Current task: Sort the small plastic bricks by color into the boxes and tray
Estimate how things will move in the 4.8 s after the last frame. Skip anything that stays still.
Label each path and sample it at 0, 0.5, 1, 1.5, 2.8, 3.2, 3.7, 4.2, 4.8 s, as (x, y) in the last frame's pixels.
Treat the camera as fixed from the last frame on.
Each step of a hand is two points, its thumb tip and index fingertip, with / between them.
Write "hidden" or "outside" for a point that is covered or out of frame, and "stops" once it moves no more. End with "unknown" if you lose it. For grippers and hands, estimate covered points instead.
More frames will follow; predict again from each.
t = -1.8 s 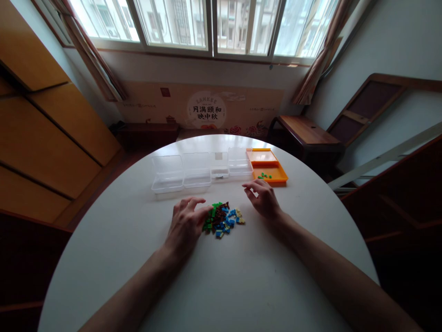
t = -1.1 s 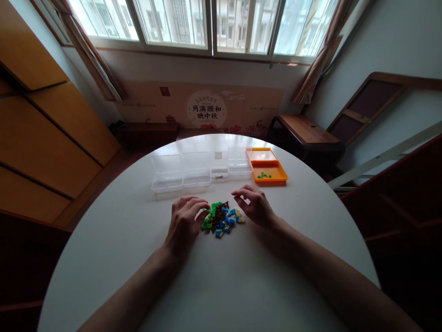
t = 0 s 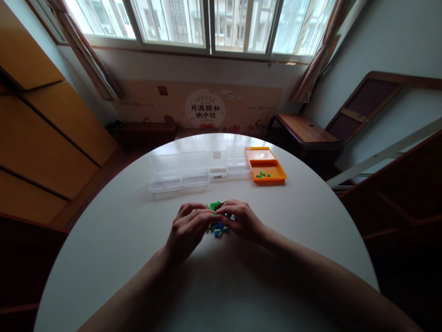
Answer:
small green brick: (215, 214) (239, 185) (264, 174) hidden hidden hidden hidden hidden hidden
small green brick: hidden hidden hidden hidden (235, 190) (268, 173) hidden hidden hidden
left hand: (212, 219)/(216, 218) (212, 219)/(213, 222) (202, 211)/(207, 210) (205, 213)/(211, 213) (213, 214)/(213, 215) (205, 211)/(208, 211) (204, 211)/(208, 209) (206, 213)/(208, 214) (208, 212)/(207, 214)
right hand: (217, 218)/(213, 219) (240, 187)/(237, 187) (265, 174)/(262, 169) (253, 182)/(249, 180) (237, 191)/(237, 191) (269, 172)/(267, 169) (250, 184)/(246, 183) (243, 189)/(239, 189) (223, 210)/(219, 210)

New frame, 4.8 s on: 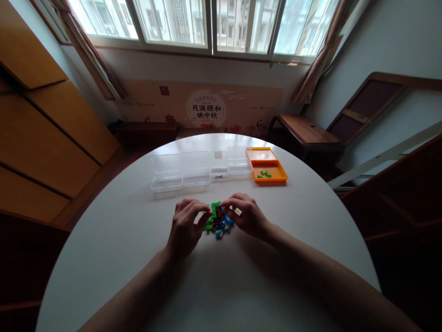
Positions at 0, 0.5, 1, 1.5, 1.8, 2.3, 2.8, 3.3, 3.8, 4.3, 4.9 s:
small green brick: (210, 214) (213, 217) (212, 219) (251, 178) (271, 171) hidden hidden hidden hidden hidden hidden
small green brick: hidden hidden hidden hidden hidden hidden hidden (218, 214) (227, 203) (270, 171) hidden
left hand: (210, 212)/(209, 214) (214, 220)/(212, 225) (214, 218)/(210, 226) (214, 217)/(208, 223) (209, 214)/(206, 220) (200, 210)/(203, 207) (203, 208)/(204, 210) (212, 217)/(216, 218) (214, 218)/(216, 219) (212, 217)/(214, 218) (204, 213)/(207, 212)
right hand: (225, 209)/(221, 210) (218, 218)/(214, 221) (215, 226)/(215, 224) (251, 180)/(251, 179) (272, 170)/(271, 167) (263, 176)/(260, 175) (251, 183)/(248, 184) (221, 217)/(218, 220) (229, 202)/(227, 205) (271, 170)/(270, 169) (260, 178)/(257, 176)

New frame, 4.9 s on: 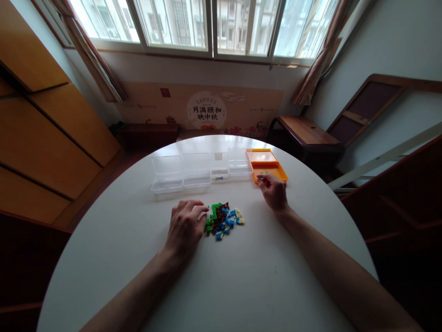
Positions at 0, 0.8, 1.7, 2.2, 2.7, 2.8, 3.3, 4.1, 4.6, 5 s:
small green brick: hidden (213, 215) (221, 210) (270, 173) hidden hidden hidden hidden hidden hidden
small green brick: hidden hidden hidden hidden hidden hidden hidden (229, 198) (267, 171) (267, 167)
left hand: (205, 214)/(208, 212) (211, 217)/(211, 220) (217, 221)/(212, 226) (213, 218)/(213, 222) (209, 216)/(217, 211) (209, 216)/(216, 214) (210, 214)/(213, 214) (211, 214)/(211, 211) (208, 214)/(209, 210) (209, 213)/(216, 206)
right hand: (260, 179)/(257, 177) (219, 217)/(215, 216) (225, 210)/(224, 211) (271, 172)/(270, 171) (263, 176)/(260, 176) (263, 177)/(259, 176) (240, 193)/(237, 193) (233, 199)/(230, 198) (271, 173)/(268, 168) (269, 174)/(266, 172)

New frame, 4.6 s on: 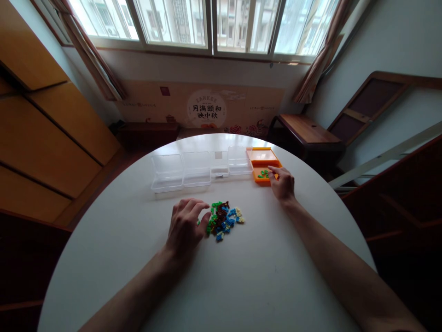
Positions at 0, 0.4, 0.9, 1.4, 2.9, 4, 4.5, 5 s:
small green brick: hidden hidden hidden hidden hidden hidden (217, 212) (249, 180)
left hand: (208, 213)/(209, 209) (208, 212)/(216, 205) (209, 210)/(211, 211) (215, 215)/(216, 217) (211, 212)/(218, 207) (211, 210)/(213, 211) (214, 213)/(214, 214) (207, 209)/(204, 208)
right hand: (271, 171)/(268, 167) (269, 173)/(266, 171) (248, 187)/(243, 185) (219, 219)/(220, 217) (238, 198)/(230, 193) (222, 212)/(216, 213) (217, 216)/(217, 215) (250, 181)/(249, 182)

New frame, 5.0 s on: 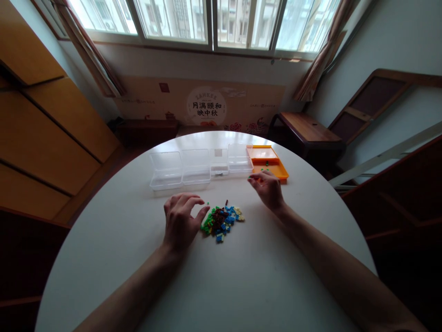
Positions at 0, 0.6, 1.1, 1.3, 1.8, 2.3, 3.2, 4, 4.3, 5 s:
small green brick: (249, 178) (263, 172) hidden hidden hidden hidden hidden hidden hidden hidden
small green brick: hidden hidden hidden hidden (215, 213) (214, 213) (271, 169) hidden hidden hidden
left hand: (206, 206)/(204, 206) (197, 206)/(204, 200) (206, 209)/(209, 212) (207, 208)/(209, 210) (212, 214)/(213, 216) (214, 215)/(209, 217) (200, 208)/(203, 208) (197, 218)/(195, 221) (202, 215)/(200, 218) (210, 213)/(216, 212)
right hand: (250, 179)/(249, 180) (267, 172)/(264, 172) (256, 178)/(253, 177) (240, 190)/(235, 189) (220, 216)/(213, 216) (217, 218)/(215, 219) (275, 168)/(272, 167) (232, 208)/(225, 206) (228, 214)/(219, 212) (228, 209)/(221, 208)

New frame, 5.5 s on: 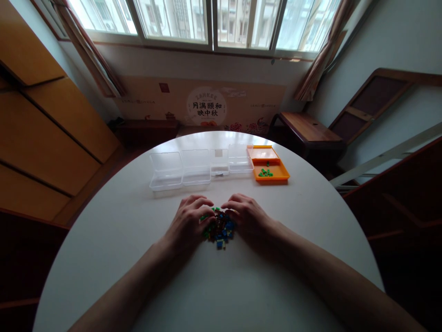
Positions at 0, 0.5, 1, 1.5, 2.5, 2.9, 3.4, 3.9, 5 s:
small dark brown brick: hidden hidden (220, 213) (220, 215) (244, 162) (236, 166) stops
left hand: (214, 216)/(214, 216) (216, 214)/(214, 217) (217, 214)/(215, 217) (217, 212)/(216, 217) (206, 210)/(205, 213) (203, 212)/(208, 210) (208, 215)/(211, 215) (208, 214)/(208, 216) (209, 217)/(205, 219)
right hand: (227, 212)/(221, 210) (225, 213)/(220, 213) (223, 217)/(221, 216) (219, 219)/(220, 216) (245, 163)/(245, 163) (241, 165)/(239, 165) (228, 192)/(226, 193) (215, 212)/(212, 212) (233, 188)/(233, 190)

